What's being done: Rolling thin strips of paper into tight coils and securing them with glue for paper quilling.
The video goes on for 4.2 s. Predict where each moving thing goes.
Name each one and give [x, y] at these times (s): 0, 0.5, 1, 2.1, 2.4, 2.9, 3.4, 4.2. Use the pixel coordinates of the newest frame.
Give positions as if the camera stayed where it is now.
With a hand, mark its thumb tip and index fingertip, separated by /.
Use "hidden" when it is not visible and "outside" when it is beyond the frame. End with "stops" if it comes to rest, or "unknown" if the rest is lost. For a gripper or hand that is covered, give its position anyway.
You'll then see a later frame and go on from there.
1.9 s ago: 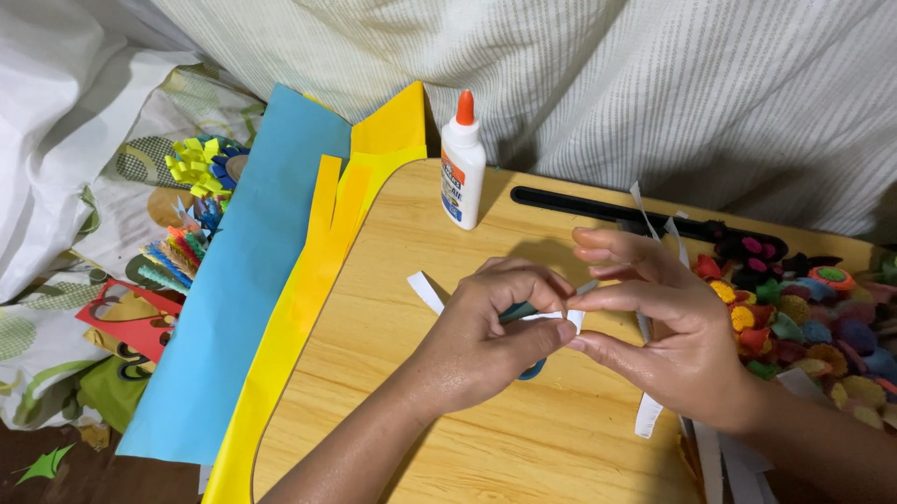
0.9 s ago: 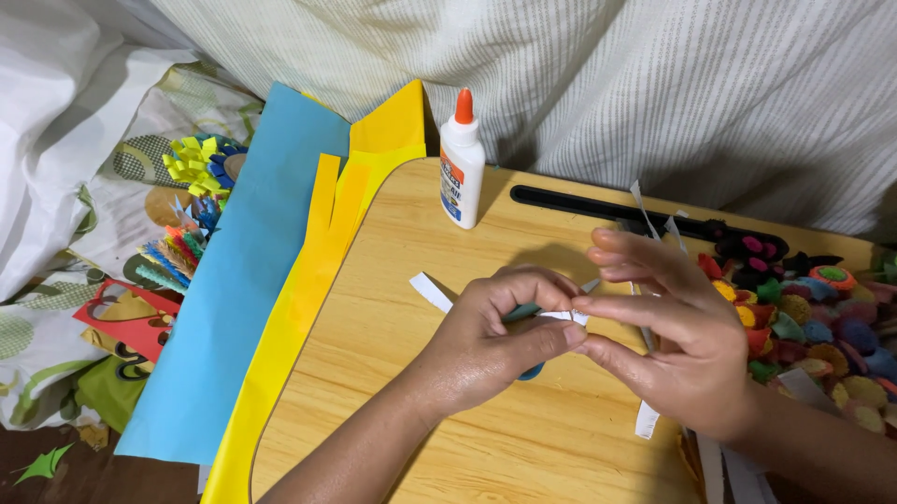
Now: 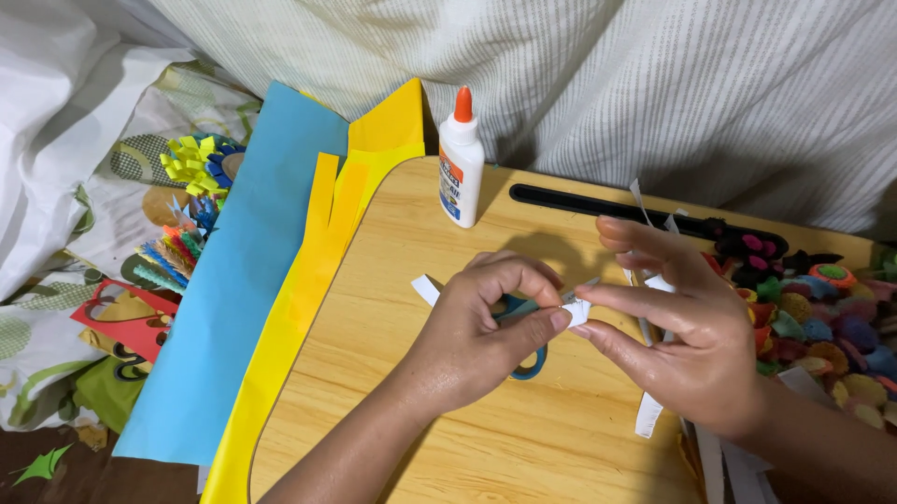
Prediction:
left hand: [569, 316]/[557, 314] [574, 322]/[562, 326] [574, 318]/[561, 328] [575, 319]/[538, 281] [580, 318]/[542, 286] [575, 318]/[543, 270] [575, 328]/[548, 276] [583, 342]/[562, 278]
right hand: [581, 324]/[582, 291] [577, 331]/[575, 300] [576, 338]/[576, 300] [576, 335]/[584, 305] [573, 327]/[582, 298] [576, 323]/[583, 301] [577, 343]/[581, 304] [576, 355]/[580, 308]

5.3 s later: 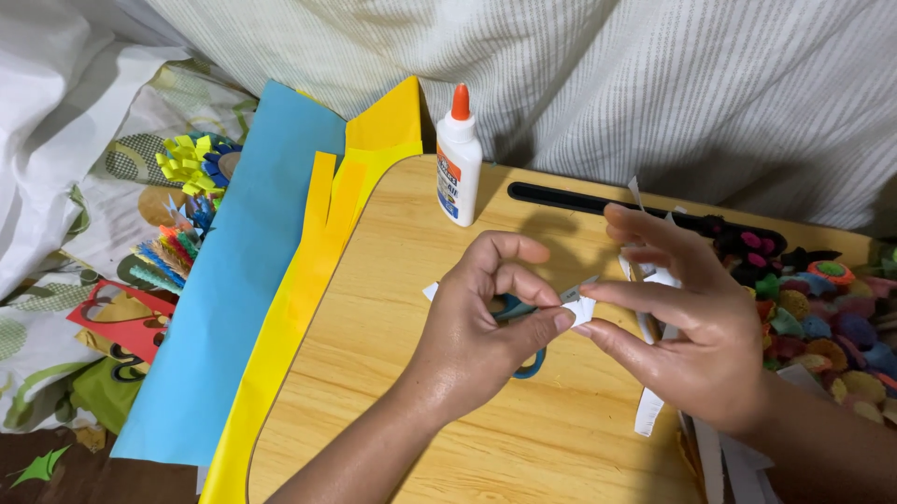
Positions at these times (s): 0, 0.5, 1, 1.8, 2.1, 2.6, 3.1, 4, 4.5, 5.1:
left hand: [572, 314]/[543, 259] [574, 316]/[548, 265] [582, 327]/[559, 270] [587, 325]/[553, 266] [590, 326]/[556, 267] [576, 318]/[549, 257] [584, 328]/[558, 267] [589, 322]/[554, 270] [575, 316]/[549, 259] [585, 330]/[564, 273]
right hand: [582, 324]/[588, 290] [581, 335]/[581, 298] [581, 353]/[580, 313] [583, 339]/[592, 296] [585, 333]/[592, 298] [580, 327]/[585, 295] [582, 348]/[589, 304] [583, 325]/[589, 301] [584, 325]/[590, 294] [587, 357]/[592, 309]

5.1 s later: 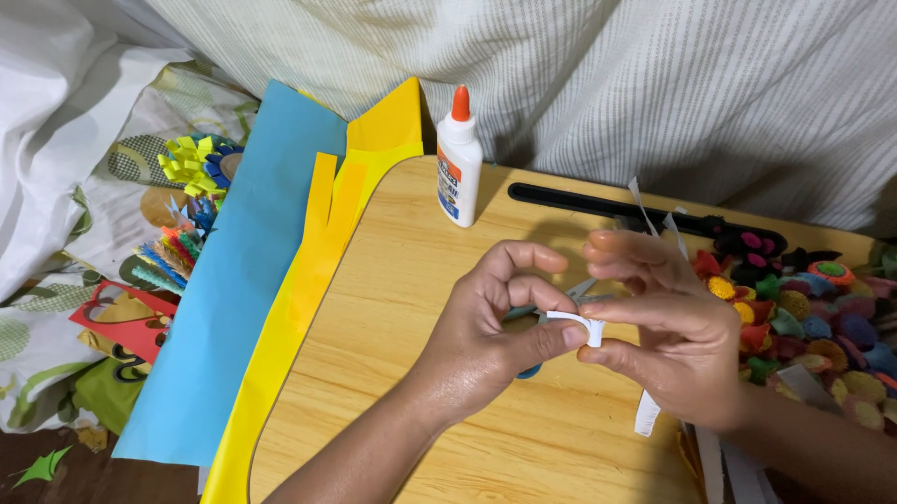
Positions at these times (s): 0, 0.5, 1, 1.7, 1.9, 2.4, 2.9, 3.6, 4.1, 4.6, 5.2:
white fringed paper strip: [583, 322] [588, 326] [566, 310] [561, 312] [558, 312] [560, 313] [561, 315] [583, 328] [599, 326] [597, 327] [592, 318]
left hand: [582, 329]/[561, 273] [585, 340]/[570, 272] [584, 318]/[551, 268] [553, 345]/[552, 309] [562, 350]/[556, 307] [570, 322]/[551, 331] [579, 326]/[561, 335] [585, 340]/[586, 343] [588, 328]/[598, 316] [597, 335]/[592, 320] [587, 320]/[576, 325]
right hand: [585, 356]/[589, 308] [579, 357]/[585, 309] [581, 322]/[583, 300] [585, 319]/[587, 288] [582, 320]/[585, 291] [579, 323]/[580, 295] [581, 332]/[583, 300] [582, 355]/[583, 315] [580, 338]/[621, 274] [596, 329]/[604, 317] [594, 327]/[608, 300]

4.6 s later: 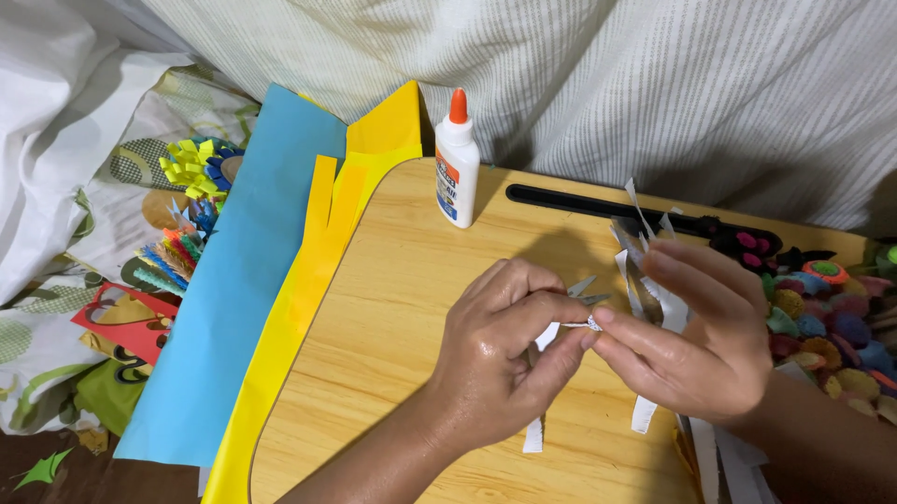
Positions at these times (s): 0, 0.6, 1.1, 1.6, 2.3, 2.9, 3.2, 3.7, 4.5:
white fringed paper strip: [590, 323] [585, 315] [593, 329] [584, 310] [577, 318] [568, 298] [557, 304] [560, 313] [568, 307]
left hand: [589, 331]/[585, 316] [580, 316]/[570, 322] [591, 333]/[601, 339] [581, 319]/[577, 302] [586, 323]/[582, 306] [562, 312]/[557, 301] [578, 320]/[557, 317] [572, 317]/[557, 327] [577, 318]/[567, 318]
right hand: [590, 326]/[598, 313] [588, 325]/[602, 297] [586, 360]/[592, 316] [581, 335]/[607, 277] [586, 315]/[592, 306] [579, 307]/[589, 278] [578, 311]/[580, 291] [577, 326]/[581, 301] [572, 321]/[585, 293]

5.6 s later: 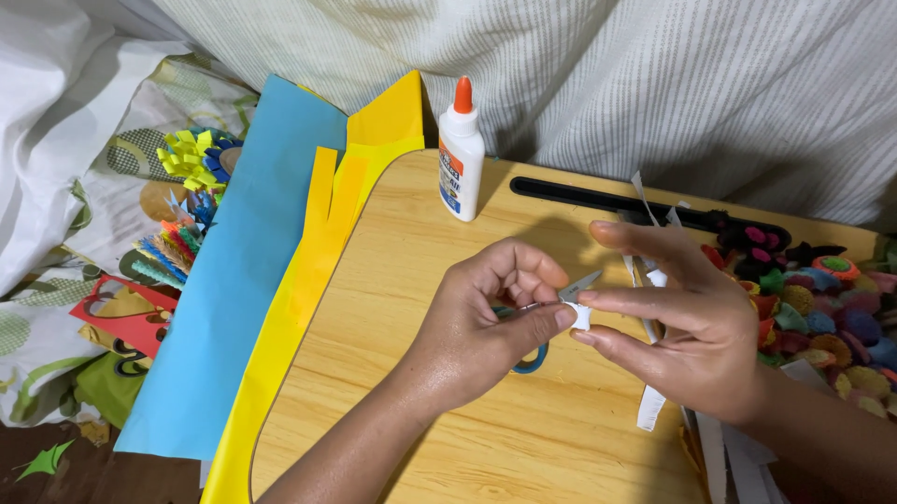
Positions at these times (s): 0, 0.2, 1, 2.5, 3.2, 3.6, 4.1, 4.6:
white fringed paper strip: [579, 315] [583, 319] [582, 307] [583, 304] [583, 309] [584, 293] [585, 303] [585, 302]
left hand: [572, 312]/[559, 287] [577, 318]/[567, 281] [582, 313]/[561, 260] [596, 318]/[566, 273] [598, 321]/[591, 280] [567, 311]/[571, 258] [580, 304]/[578, 267] [579, 308]/[579, 273]
right hand: [585, 327]/[589, 293] [587, 340]/[591, 298] [587, 328]/[594, 284] [599, 313]/[605, 312] [597, 316]/[599, 312] [607, 295]/[606, 286] [605, 305]/[607, 299] [604, 315]/[589, 299]

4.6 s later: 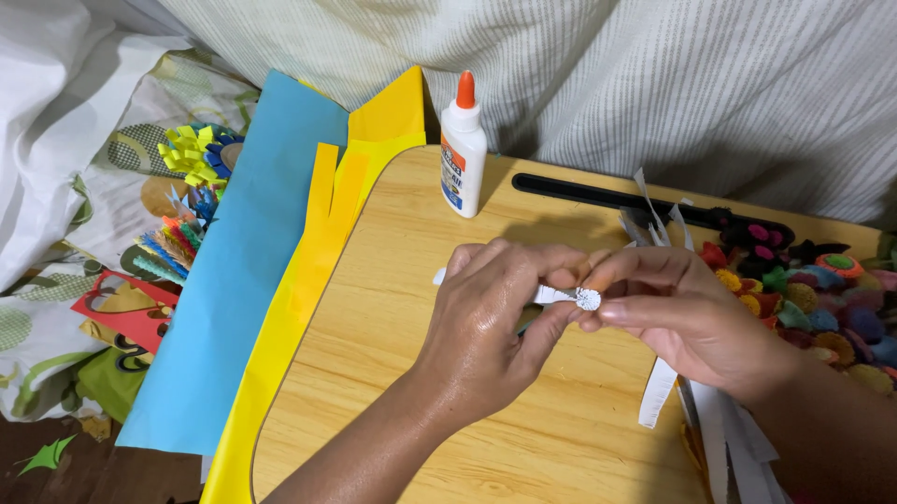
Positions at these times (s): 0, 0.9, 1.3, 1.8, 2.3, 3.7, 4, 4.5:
white fringed paper strip: [584, 298] [591, 299] [591, 296] [589, 301] [571, 298] [588, 315] [593, 317] [564, 304]
left hand: [579, 303]/[579, 269] [587, 308]/[570, 299] [574, 305]/[572, 299] [582, 307]/[589, 278] [576, 309]/[574, 298] [585, 325]/[567, 258] [585, 324]/[578, 254] [593, 317]/[564, 256]
right hand: [604, 311]/[589, 296] [599, 304]/[583, 291] [601, 299]/[583, 288] [604, 299]/[585, 301] [584, 324]/[592, 262] [584, 349]/[588, 307] [587, 348]/[587, 306] [584, 314]/[586, 295]

